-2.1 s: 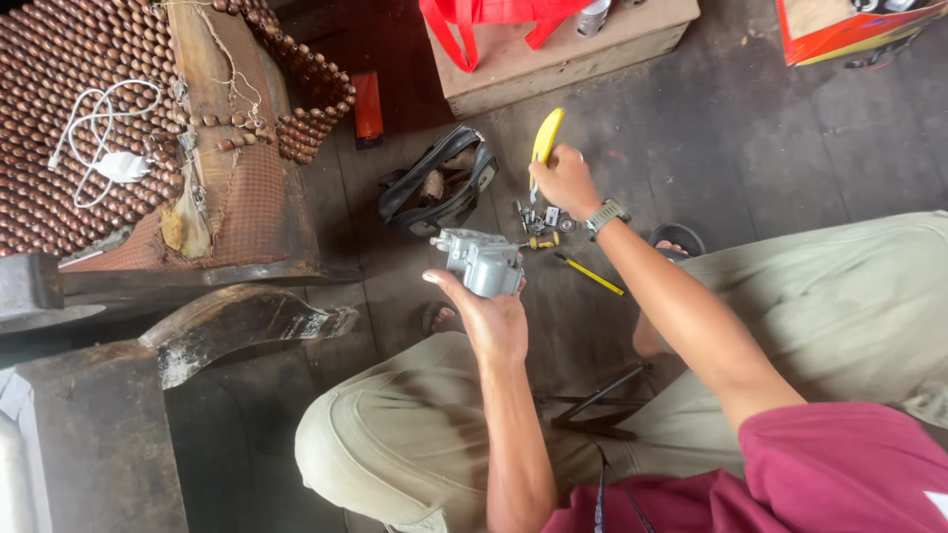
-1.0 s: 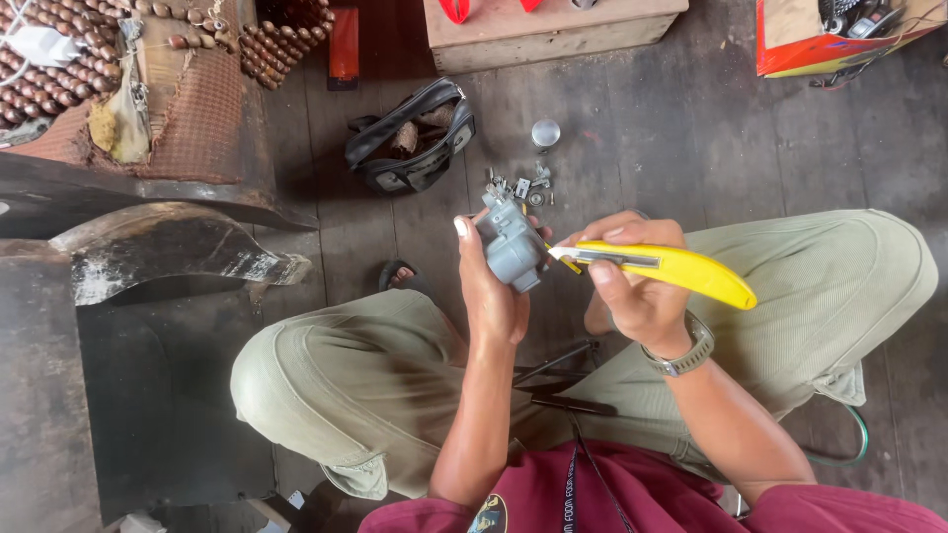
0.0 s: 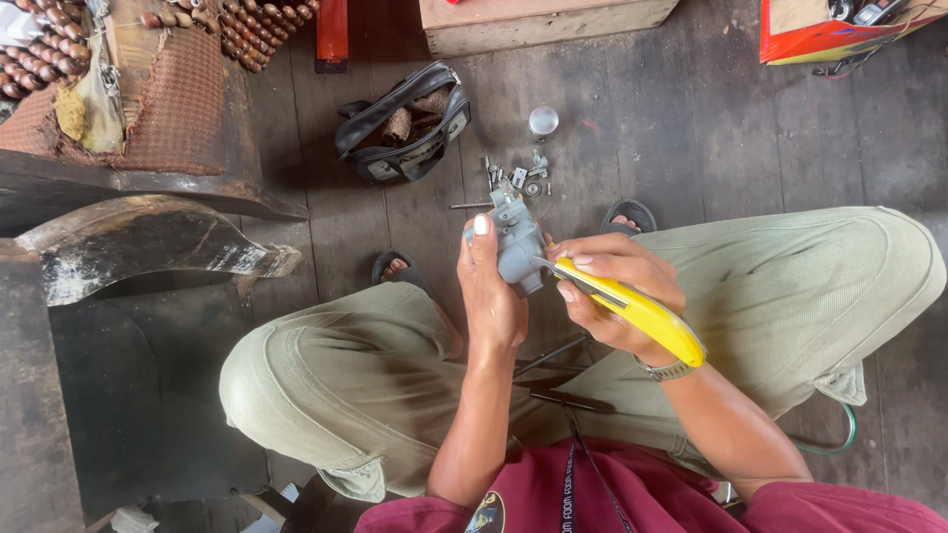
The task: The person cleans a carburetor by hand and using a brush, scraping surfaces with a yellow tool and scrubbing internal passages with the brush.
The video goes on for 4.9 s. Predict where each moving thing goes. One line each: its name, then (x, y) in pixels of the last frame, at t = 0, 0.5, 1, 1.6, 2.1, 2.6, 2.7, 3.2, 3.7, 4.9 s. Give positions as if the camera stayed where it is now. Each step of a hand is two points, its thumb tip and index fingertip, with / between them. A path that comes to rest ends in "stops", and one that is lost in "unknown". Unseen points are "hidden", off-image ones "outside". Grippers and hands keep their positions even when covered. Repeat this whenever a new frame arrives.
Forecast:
yellow utility knife: (628, 305) (619, 313) (616, 315) (613, 317) (616, 318) (619, 320) (619, 319) (626, 312) (632, 310) (615, 328)
right hand: (559, 288)/(577, 256) (552, 301)/(560, 262) (557, 303)/(561, 262) (553, 304)/(559, 263) (545, 300)/(561, 262) (544, 299)/(563, 267) (542, 300)/(560, 268) (549, 287)/(567, 254) (554, 296)/(569, 263) (546, 294)/(559, 271)

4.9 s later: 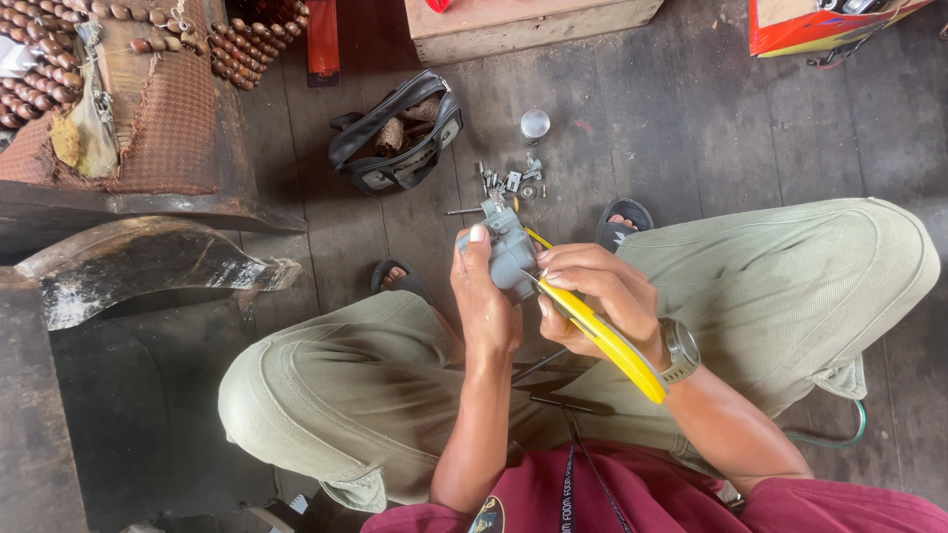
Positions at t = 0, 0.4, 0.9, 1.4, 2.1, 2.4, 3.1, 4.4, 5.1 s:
grey metal carburetor: (508, 252) (508, 253) (508, 255) (509, 253) (510, 255) (512, 256) (512, 255) (510, 254) (490, 242)
yellow utility knife: (603, 333) (608, 331) (615, 324) (619, 322) (620, 321) (626, 316) (626, 320) (607, 329) (568, 184)
left hand: (478, 230)/(500, 233) (477, 229)/(503, 234) (477, 232)/(504, 232) (479, 232)/(505, 230) (482, 231)/(506, 232) (486, 233)/(508, 232) (483, 232)/(510, 234) (482, 230)/(503, 235) (525, 252)/(488, 212)
right hand: (533, 302)/(544, 278) (537, 299)/(549, 276) (541, 299)/(553, 272) (543, 298)/(555, 269) (546, 301)/(556, 272) (552, 297)/(560, 268) (546, 301)/(557, 275) (546, 292)/(554, 276) (540, 188)/(550, 180)

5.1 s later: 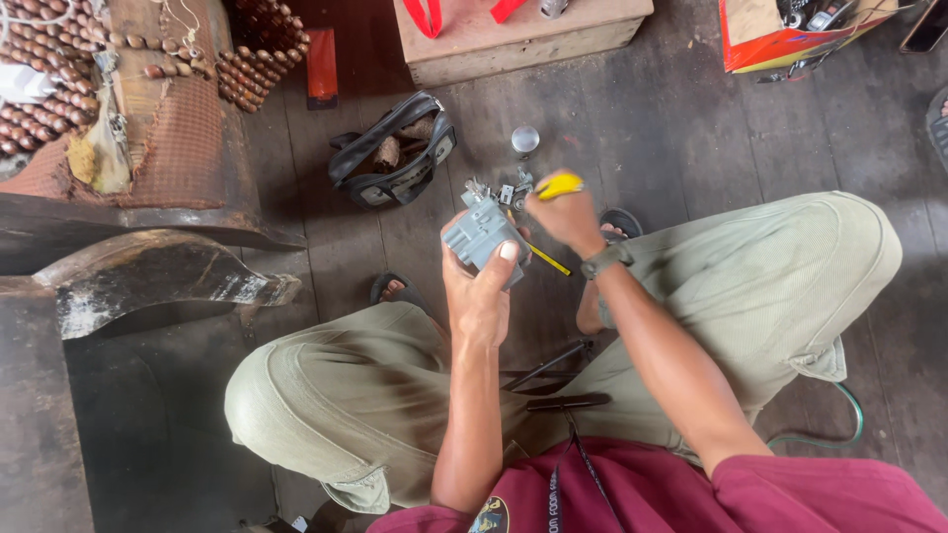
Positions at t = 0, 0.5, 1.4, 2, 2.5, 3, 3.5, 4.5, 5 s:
grey metal carburetor: (484, 240) (445, 237) (519, 117) (517, 89) (517, 100) (520, 109) (526, 118) (524, 133) (528, 135)
yellow utility knife: (557, 188) (504, 248) (514, 239) stops
yellow-handled wire brush: (545, 258) (545, 258) (622, 161) hidden hidden hidden outside outside outside
left hand: (518, 247)/(482, 213) (421, 232)/(448, 219) (523, 97)/(512, 98) (503, 11)/(534, 61) (505, 27)/(533, 79) (502, 48)/(520, 94) (518, 57)/(526, 111) (512, 69)/(523, 119) (522, 71)/(528, 125)
right hand: (531, 195)/(541, 188) (502, 265)/(523, 262) (554, 157)/(573, 154) (624, 7)/outside (608, 59)/(612, 47) (606, 52)/(619, 59) (594, 87)/(601, 94) (591, 106)/(602, 112) (591, 121)/(602, 128)

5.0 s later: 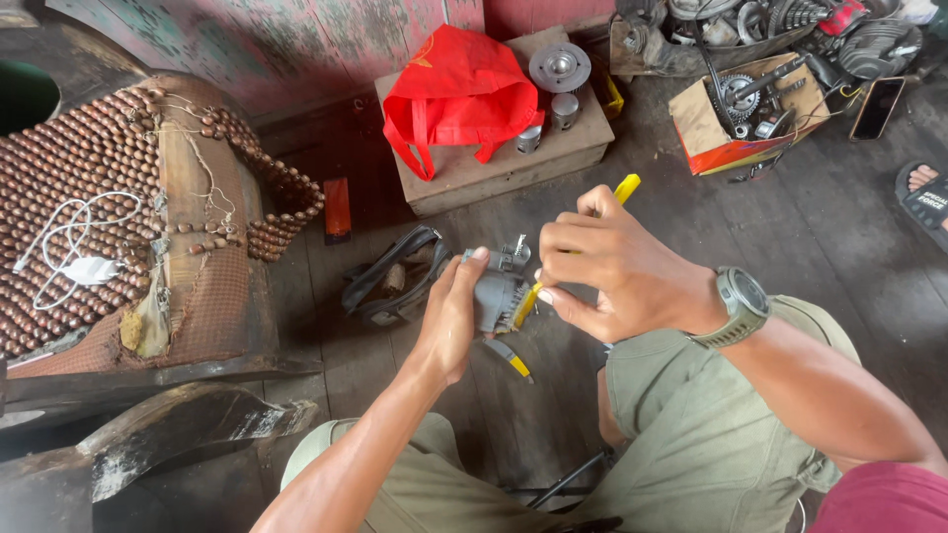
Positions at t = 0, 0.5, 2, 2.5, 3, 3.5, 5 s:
yellow-handled wire brush: (566, 256) (577, 242) (571, 269) (576, 261) (575, 252) (591, 214) (569, 243)
left hand: (486, 247)/(500, 281) (487, 257)/(498, 286) (492, 262)/(502, 295) (488, 266)/(499, 296) (480, 259)/(490, 290) (471, 251)/(459, 252) (467, 243)/(477, 248)
right hand: (548, 285)/(556, 291) (555, 272)/(562, 271) (551, 298)/(562, 304) (553, 294)/(564, 295) (553, 289)/(563, 288) (564, 234)/(576, 236) (550, 255)/(546, 255)

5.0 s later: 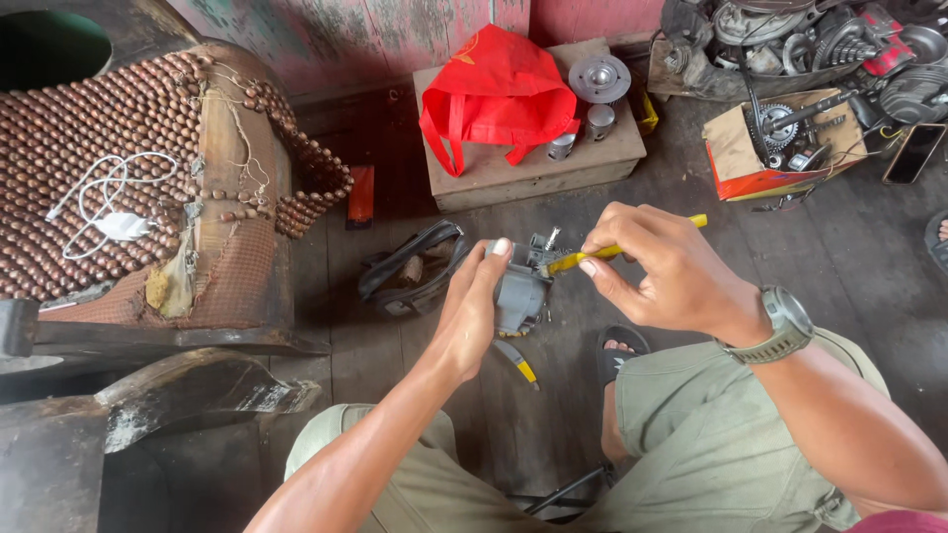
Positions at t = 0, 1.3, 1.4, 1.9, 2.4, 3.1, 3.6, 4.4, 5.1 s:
yellow-handled wire brush: (610, 247) (641, 230) (630, 236) (617, 241) (643, 220) (637, 236) (621, 252) (610, 265) (611, 262)
left hand: (511, 235)/(513, 243) (557, 315)/(505, 247) (556, 313)/(504, 242) (565, 316)/(506, 239) (562, 319)/(513, 245) (563, 327)/(526, 250) (563, 329)/(525, 253) (565, 337)/(528, 256) (559, 329)/(527, 254)
right hand: (589, 257)/(586, 256) (599, 241)/(603, 236) (593, 244)/(597, 238) (586, 256)/(586, 254) (610, 227)/(619, 225) (594, 258)/(599, 237) (582, 266)/(587, 259) (588, 274)/(584, 274) (583, 272)/(592, 286)

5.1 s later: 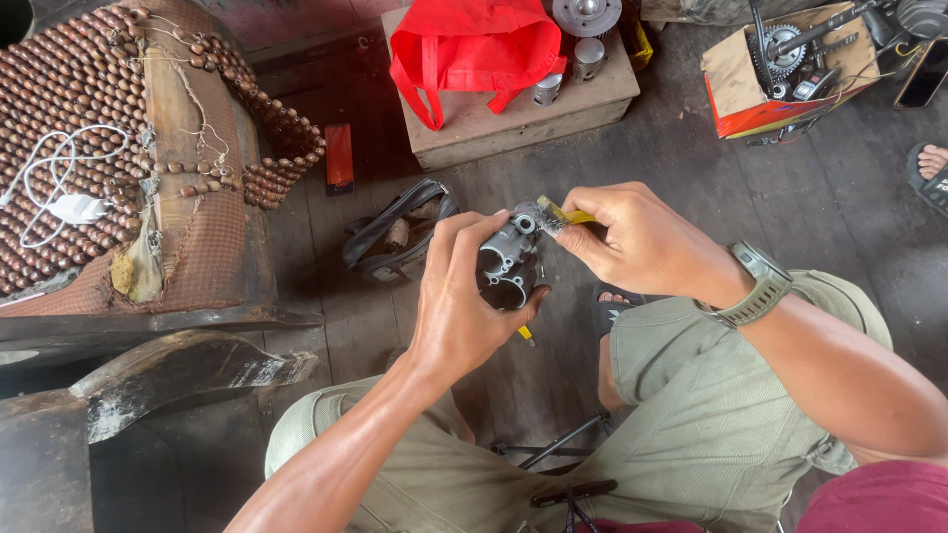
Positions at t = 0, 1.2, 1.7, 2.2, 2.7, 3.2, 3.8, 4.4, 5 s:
grey metal carburetor: (510, 258) (505, 254) (500, 247) (491, 239) (495, 233) (486, 236) (487, 243) (488, 237) (495, 248)
yellow-handled wire brush: (595, 218) (609, 194) (617, 197) (598, 234) (592, 236) (589, 234) (560, 239) (583, 248) (591, 230)
left hand: (541, 293)/(502, 215) (542, 295)/(501, 208) (545, 288)/(495, 206) (536, 278)/(481, 200) (532, 275)/(478, 201) (533, 273)/(465, 199) (529, 278)/(460, 203) (530, 271)/(463, 199) (535, 285)/(474, 206)
right hand: (565, 230)/(576, 245) (572, 212)/(578, 208) (592, 212)/(594, 184) (581, 234)/(575, 220) (572, 224)/(565, 239) (573, 225)/(575, 239) (565, 239)/(577, 263) (581, 234)/(595, 260) (588, 218)/(587, 244)

